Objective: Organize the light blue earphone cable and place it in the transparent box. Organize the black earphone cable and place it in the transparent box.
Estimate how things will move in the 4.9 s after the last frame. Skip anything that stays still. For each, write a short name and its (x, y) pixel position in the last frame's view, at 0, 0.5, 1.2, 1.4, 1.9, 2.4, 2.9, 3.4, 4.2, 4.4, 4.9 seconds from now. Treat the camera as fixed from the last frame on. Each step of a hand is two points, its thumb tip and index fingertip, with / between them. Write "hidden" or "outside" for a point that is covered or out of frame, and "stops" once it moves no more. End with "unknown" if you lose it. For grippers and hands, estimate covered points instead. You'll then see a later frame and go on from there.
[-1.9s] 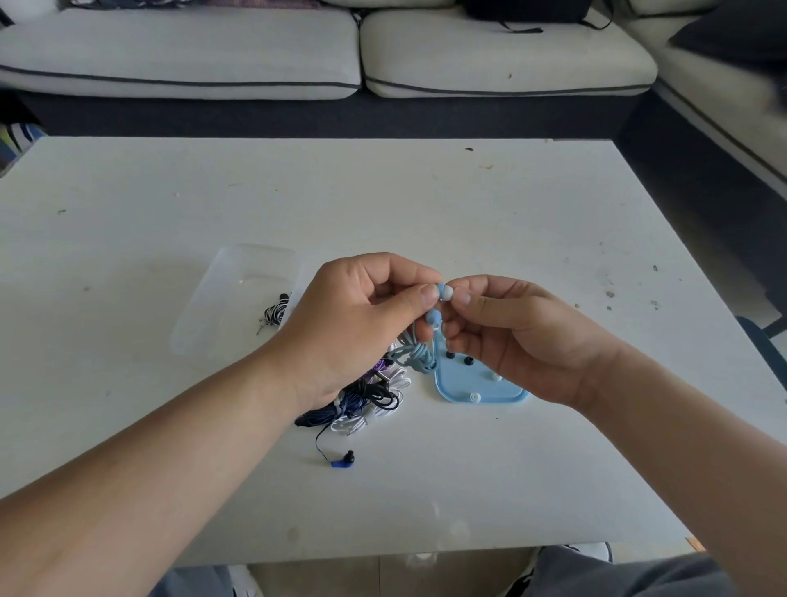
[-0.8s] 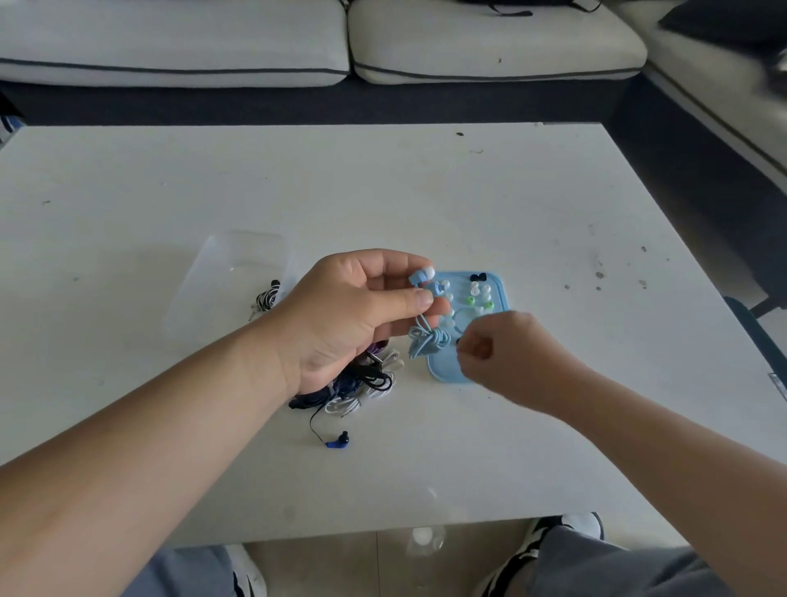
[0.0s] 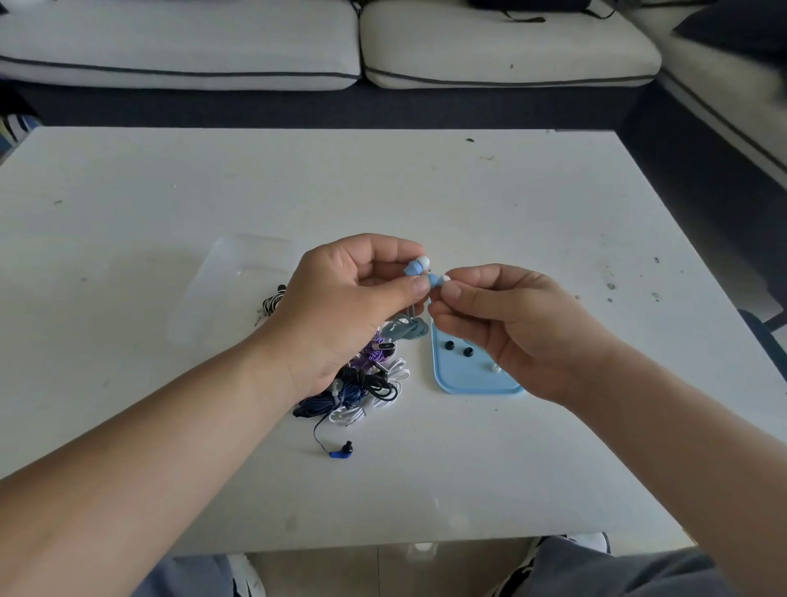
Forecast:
light blue earphones: (407, 322) (404, 315) (409, 330) (392, 320) (233, 277) (268, 324) (233, 345) stops
black earphones: (375, 386) (375, 386) (375, 386) (375, 386) (375, 386) (375, 386) (376, 388) (365, 283) (327, 256) (358, 293) (397, 297)
white ear tip: (445, 281) (434, 275) (436, 278) (419, 278) hidden hidden hidden hidden hidden hidden hidden
left hand: (421, 286)/(420, 255) (414, 277)/(413, 247) (416, 279)/(415, 255) (401, 275)/(396, 252) (232, 280)/(233, 260) (261, 325)/(282, 299) (354, 392)/(363, 384) (366, 297)/(348, 305) (355, 273)/(375, 255) (397, 312)/(396, 282) (399, 286)/(423, 262)
right hand: (449, 297)/(445, 290) (447, 293)/(426, 285) (446, 292)/(430, 294) (427, 290)/(422, 304) (303, 318)/(308, 336) (327, 296)/(329, 313) (402, 342)/(380, 353) (407, 345)/(392, 339) (412, 287)/(397, 273) (417, 289)/(404, 291) (422, 276)/(392, 289)

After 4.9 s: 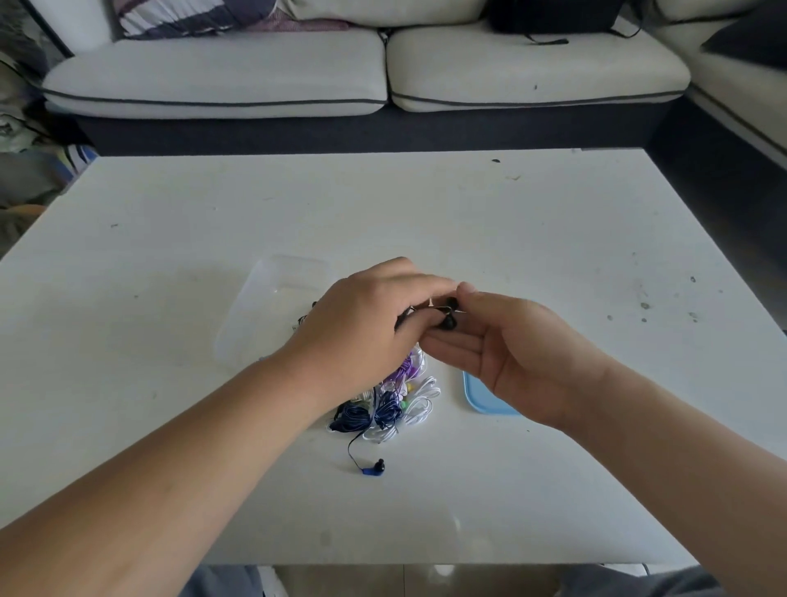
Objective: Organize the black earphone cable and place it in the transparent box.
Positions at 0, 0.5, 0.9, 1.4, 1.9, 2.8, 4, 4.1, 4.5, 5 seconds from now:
black earphones: (430, 318) (451, 304) (418, 296) (422, 302) (445, 344) (462, 368) (467, 373) (470, 371) (470, 373) (460, 381)
black ear tip: hidden hidden hidden (499, 373) hidden hidden hidden (479, 339) (479, 311) (478, 314)
left hand: (434, 308)/(458, 285) (416, 303)/(443, 298) (422, 290)/(443, 269) (428, 297)/(438, 271) (457, 312)/(463, 304) (456, 306)/(461, 300) (456, 310)/(459, 302) (452, 306)/(460, 295) (452, 310)/(462, 295) (454, 311)/(467, 306)
right hand: (456, 297)/(427, 309) (459, 294)/(430, 301) (460, 299)/(437, 302) (461, 310)/(453, 304) (498, 340)/(486, 332) (468, 337)/(464, 340) (506, 367)/(503, 370) (489, 352)/(489, 341) (487, 328)/(479, 309) (486, 330)/(476, 310)

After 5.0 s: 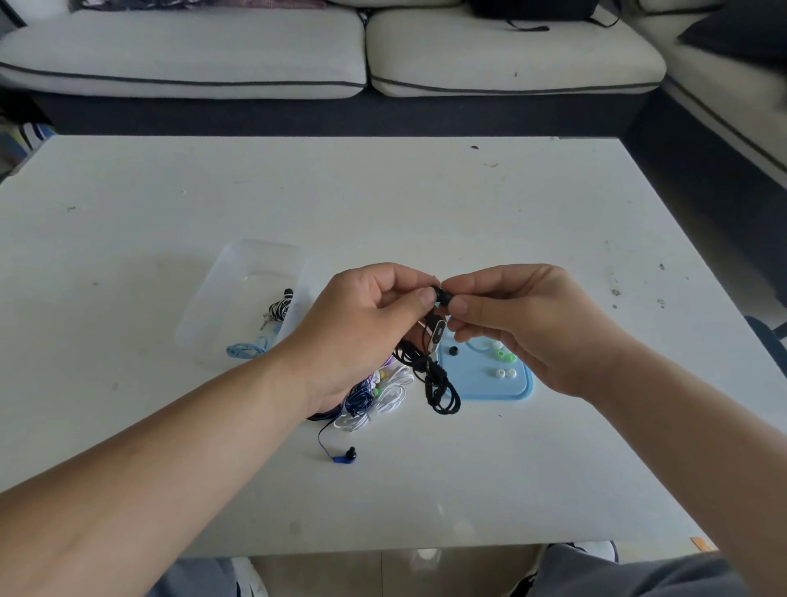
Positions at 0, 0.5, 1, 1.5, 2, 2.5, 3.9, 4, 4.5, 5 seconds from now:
black earphones: (430, 367) (435, 374) (433, 381) (428, 375) (440, 360) (445, 356) (438, 359) (437, 359) (426, 356) (417, 338)
black ear tip: (446, 298) (448, 301) (452, 311) (447, 302) (438, 282) (434, 279) (433, 278) (433, 279) (430, 275) (427, 266)
left hand: (424, 296)/(438, 291) (427, 304)/(439, 303) (429, 312)/(441, 311) (421, 301)/(434, 296) (420, 284)/(425, 280) (417, 283)/(424, 281) (418, 282)/(428, 281) (414, 283)/(424, 283) (413, 281)/(419, 275) (413, 273)/(414, 268)
right hand: (455, 315)/(445, 295) (457, 315)/(442, 304) (462, 327)/(449, 314) (456, 306)/(439, 306) (448, 288)/(437, 282) (448, 284)/(437, 281) (448, 282)/(432, 280) (447, 283)/(433, 282) (442, 282)/(430, 294) (436, 280)/(420, 285)

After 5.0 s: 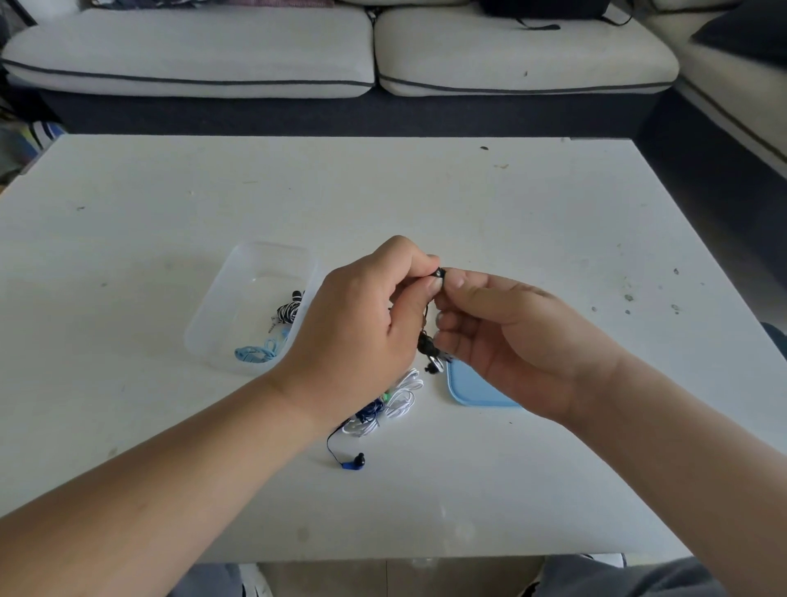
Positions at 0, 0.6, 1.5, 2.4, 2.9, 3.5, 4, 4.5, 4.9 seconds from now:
black earphones: (429, 346) (444, 355) (421, 359) (424, 360) (428, 355) (404, 344) (411, 339) (417, 353) (429, 353)
black ear tip: (441, 272) (434, 272) (436, 288) (436, 285) (439, 276) hidden hidden hidden hidden
left hand: (426, 279)/(427, 274) (417, 277)/(429, 282) (417, 290)/(428, 294) (420, 288)/(429, 291) (418, 282)/(431, 278) (399, 257)/(403, 265) (388, 258)/(397, 265) (421, 314)/(413, 310) (433, 316)/(430, 317)
right hand: (449, 287)/(433, 291) (444, 279)/(441, 278) (448, 297)/(436, 285) (453, 290)/(439, 287) (445, 309)/(425, 310) (434, 379)/(413, 373) (451, 355)/(426, 337) (454, 335)/(436, 313) (455, 309)/(435, 313)

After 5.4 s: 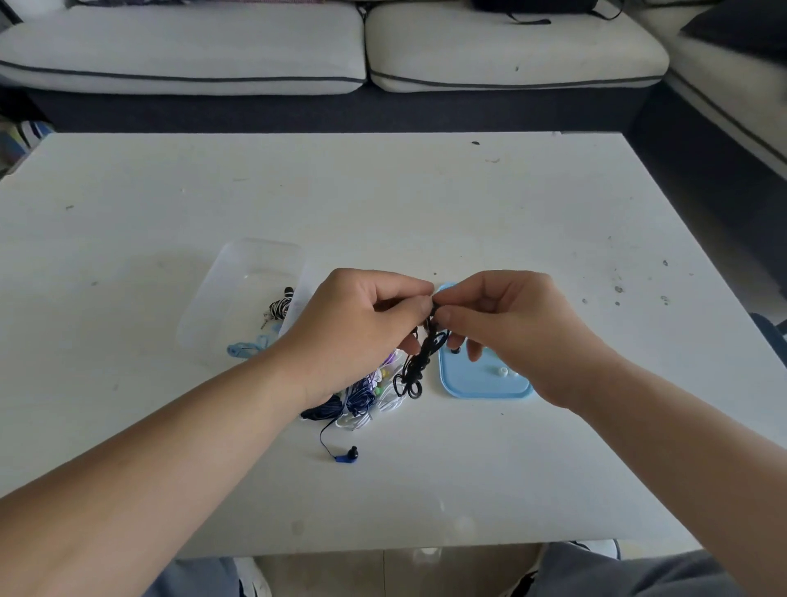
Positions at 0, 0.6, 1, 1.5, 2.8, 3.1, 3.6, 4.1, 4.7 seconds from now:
black earphones: (419, 357) (407, 345) (401, 341) (399, 340) (400, 349) (404, 347) (403, 341) stops
black ear tip: (455, 350) (455, 350) (447, 341) (437, 331) (422, 298) (426, 298) (423, 285) (418, 282) (414, 283)
left hand: (423, 302)/(446, 294) (419, 314)/(432, 297) (414, 308)/(425, 293) (409, 309)/(417, 295) (412, 300)/(421, 300) (418, 305)/(429, 298) (407, 295)/(419, 275) (406, 294)/(417, 277) (399, 291)/(408, 275)
right hand: (447, 320)/(441, 312) (462, 335)/(458, 337) (465, 342)/(458, 347) (453, 330)/(443, 334) (437, 306)/(428, 299) (443, 308)/(431, 302) (439, 293)/(433, 297) (435, 295)/(419, 289) (432, 295)/(427, 281)

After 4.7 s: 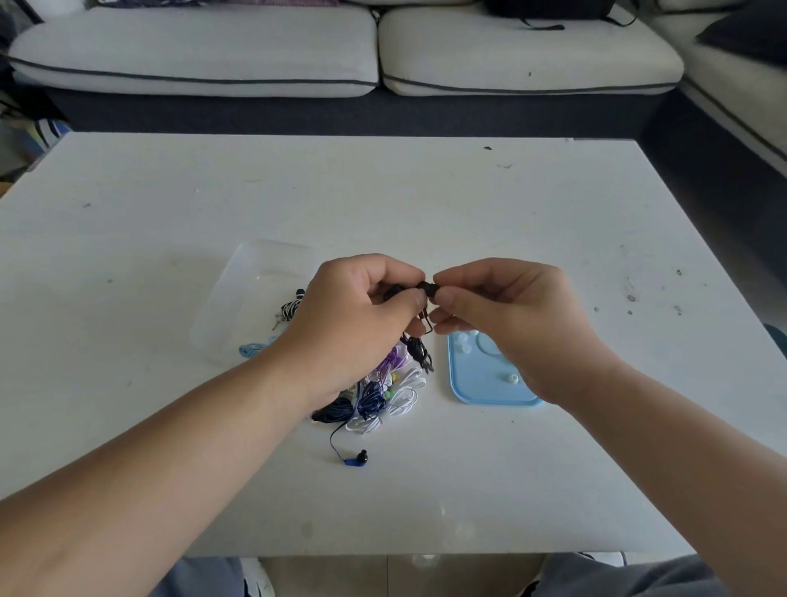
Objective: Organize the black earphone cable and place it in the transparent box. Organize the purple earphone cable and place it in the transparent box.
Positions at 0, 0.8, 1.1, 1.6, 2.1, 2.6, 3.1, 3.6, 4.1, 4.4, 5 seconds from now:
black earphones: (418, 343) (418, 340) (401, 340) (260, 309) (276, 314) stops
purple earphones: (392, 358) (392, 358) (392, 358) (392, 358) (392, 358) (399, 343) (387, 296) (374, 310) (402, 330) (416, 346) (405, 340)
black ear tip: (433, 291) (437, 288) (421, 274) (268, 273) hidden hidden hidden hidden hidden hidden hidden
left hand: (413, 297)/(423, 281) (416, 295)/(424, 276) (399, 278)/(407, 260) (247, 270)/(262, 259) (249, 318)/(257, 307) (397, 345)/(379, 346) (367, 272)/(367, 305) (367, 291)/(394, 310) (413, 282)/(416, 323) (423, 291)/(424, 302) (410, 264)/(416, 271)
right hand: (447, 301)/(442, 287) (452, 299)/(446, 295) (434, 286)/(428, 285) (306, 294)/(304, 303) (331, 301)/(325, 307) (430, 308)/(405, 310) (430, 320)/(416, 333) (382, 339)/(358, 307) (438, 312)/(414, 305) (438, 303)/(420, 310) (408, 337)/(392, 333)

